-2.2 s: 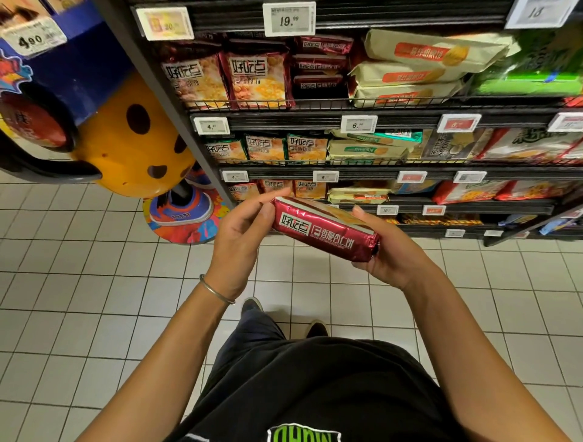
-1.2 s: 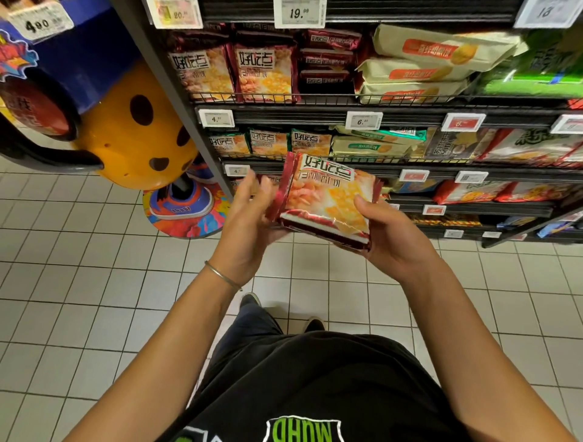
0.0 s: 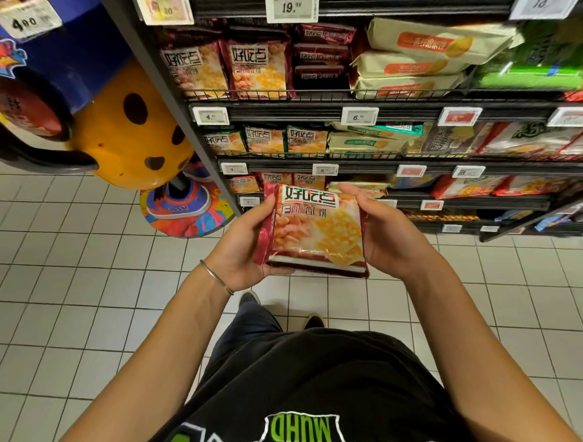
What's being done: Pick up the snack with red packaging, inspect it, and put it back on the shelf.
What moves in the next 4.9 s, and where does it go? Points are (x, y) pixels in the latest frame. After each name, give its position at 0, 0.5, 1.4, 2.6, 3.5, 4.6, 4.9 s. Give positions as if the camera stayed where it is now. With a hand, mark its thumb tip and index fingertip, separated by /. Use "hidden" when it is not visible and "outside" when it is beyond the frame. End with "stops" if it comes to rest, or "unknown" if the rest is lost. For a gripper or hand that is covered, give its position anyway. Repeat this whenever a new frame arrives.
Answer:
dark red biscuit packet: (317, 230) (329, 216) (318, 225) (309, 236) (336, 219) (326, 228) (314, 218)
left hand: (278, 198)/(309, 215) (278, 200)/(315, 224) (282, 203)/(307, 217) (304, 199)/(309, 211) (293, 212)/(307, 230) (324, 203)/(322, 220) (315, 206)/(310, 208)
right hand: (353, 197)/(335, 189) (343, 211)/(323, 219) (335, 215)/(323, 218) (331, 199)/(306, 222) (356, 184)/(311, 204) (325, 194)/(327, 206) (347, 182)/(344, 188)

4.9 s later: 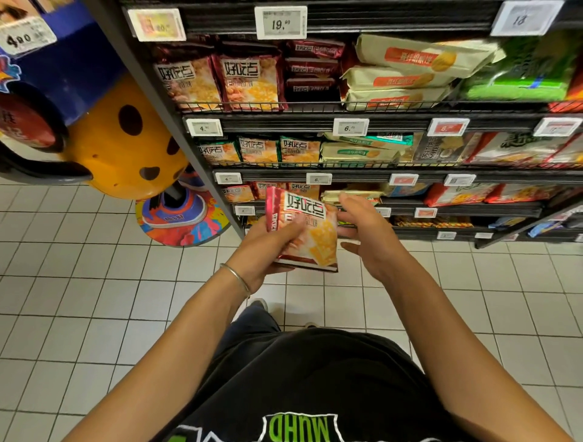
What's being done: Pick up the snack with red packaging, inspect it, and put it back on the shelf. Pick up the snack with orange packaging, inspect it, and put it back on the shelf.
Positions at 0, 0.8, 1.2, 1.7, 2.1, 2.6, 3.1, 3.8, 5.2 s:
dark red biscuit packet: (304, 229) (308, 141) (315, 70) (317, 76) (306, 79) (306, 80) (310, 83) (323, 75) (323, 75)
orange and cream biscuit packet: (425, 56) (425, 56) (425, 56) (425, 56) (425, 56) (425, 56) (425, 56) (425, 66) (425, 136)
left hand: (306, 217)/(301, 219) (290, 135)/(283, 124) (299, 62)/(286, 54) (296, 66)/(272, 89) (287, 75)/(265, 91) (280, 83)/(267, 95) (281, 80)/(272, 93) (332, 81)/(322, 61) (354, 109)/(372, 129)
right hand: (337, 193)/(334, 199) (327, 134)/(335, 116) (328, 86)/(343, 52) (333, 81)/(345, 71) (334, 72)/(341, 83) (337, 69)/(339, 82) (375, 71)/(371, 69) (476, 64)/(460, 74) (498, 112)/(478, 123)

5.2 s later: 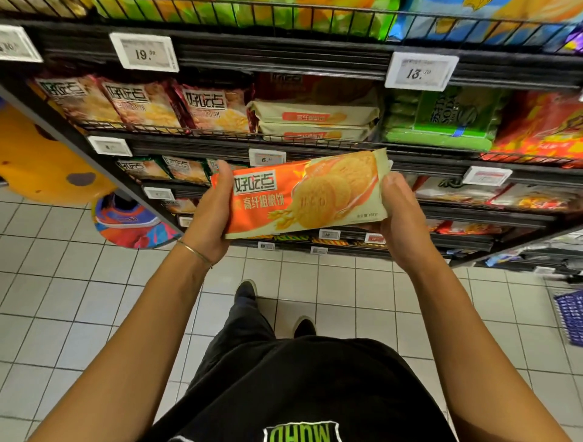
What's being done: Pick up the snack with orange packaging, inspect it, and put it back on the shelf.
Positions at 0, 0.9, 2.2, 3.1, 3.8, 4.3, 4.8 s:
orange and cream biscuit packet: (305, 194) (311, 199) (300, 209) (314, 213) (310, 210) stops
left hand: (223, 159)/(259, 176) (220, 162)/(248, 193) (215, 164)/(260, 180) (251, 204)/(274, 205) (239, 195)/(274, 201) (231, 187)/(266, 196) (237, 198)/(260, 199)
right hand: (382, 176)/(367, 183) (388, 172)/(355, 181) (367, 192)/(335, 205) (365, 197)/(351, 192) (365, 203)/(348, 202) (395, 185)/(352, 189) (373, 193)/(353, 193)

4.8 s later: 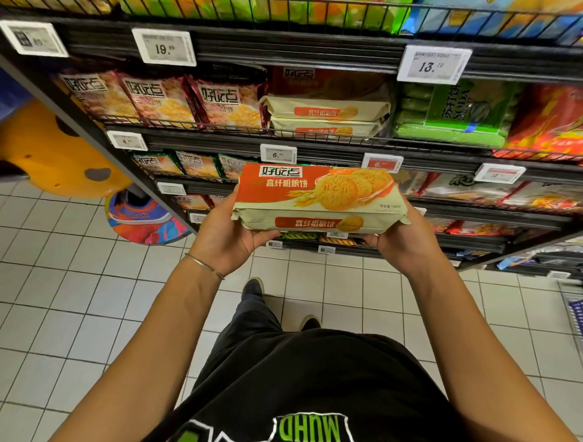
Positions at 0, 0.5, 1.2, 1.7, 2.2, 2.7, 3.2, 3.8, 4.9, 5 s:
orange and cream biscuit packet: (319, 199) (316, 196) (320, 203) (322, 210) (326, 211) (325, 210) stops
left hand: (249, 188)/(272, 190) (257, 191)/(273, 188) (255, 179)/(271, 177) (238, 173)/(274, 184) (237, 179)/(267, 183) (239, 176)/(271, 182) (228, 176)/(272, 181) (230, 180)/(269, 186) (243, 199)/(261, 201) (238, 192)/(262, 198)
right hand: (384, 186)/(363, 187) (379, 192)/(360, 189) (388, 186)/(368, 188) (404, 181)/(377, 185) (405, 181)/(380, 184) (400, 183)/(374, 187) (391, 190)/(368, 193) (384, 195)/(366, 197) (386, 190)/(368, 195) (390, 188)/(366, 194)

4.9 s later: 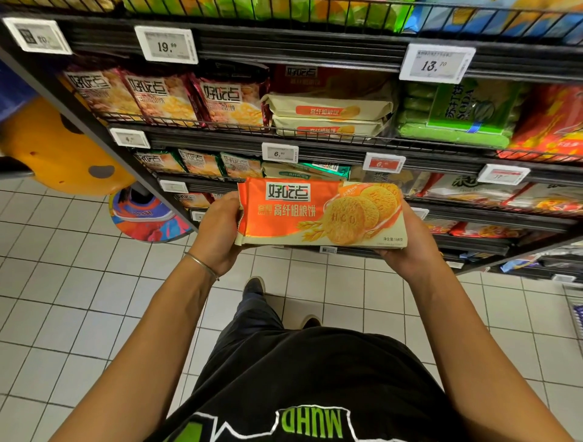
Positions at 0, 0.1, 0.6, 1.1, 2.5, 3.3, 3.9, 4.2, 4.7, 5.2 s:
orange and cream biscuit packet: (322, 213) (322, 212) (314, 212) (316, 217) (289, 210) (308, 207) (301, 199) (297, 200) (290, 208) (288, 198)
left hand: (243, 197)/(261, 200) (238, 190)/(262, 197) (228, 173)/(247, 167) (236, 179)/(260, 177) (221, 185)/(261, 189) (236, 192)/(266, 195) (204, 179)/(255, 186) (249, 198)/(255, 191) (266, 216)/(260, 204) (270, 203)/(267, 191)
right hand: (387, 190)/(368, 195) (391, 188)/(367, 194) (386, 191)/(365, 181) (385, 183)/(357, 189) (370, 189)/(331, 202) (379, 185)/(338, 198) (356, 192)/(342, 189) (347, 195)/(340, 190) (333, 207)/(345, 181) (331, 204)/(325, 187)

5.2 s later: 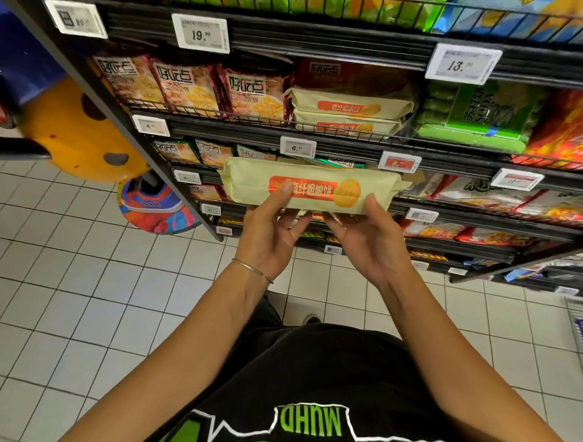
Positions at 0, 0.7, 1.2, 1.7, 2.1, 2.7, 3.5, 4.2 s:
orange and cream biscuit packet: (311, 187) (314, 190) (313, 192) (298, 194) (300, 186) (295, 192) (326, 165) (325, 172)
left hand: (294, 190)/(289, 180) (312, 194)/(304, 179) (296, 192)/(292, 179) (304, 211)/(295, 182) (304, 194)/(295, 185) (294, 206)/(292, 181) (288, 168)/(302, 168) (307, 161)/(291, 164)
right hand: (357, 192)/(345, 180) (351, 203)/(348, 186) (361, 192)/(351, 183) (357, 198)/(337, 191) (346, 206)/(341, 185) (349, 203)/(344, 182) (383, 179)/(359, 175) (388, 186)/(358, 184)

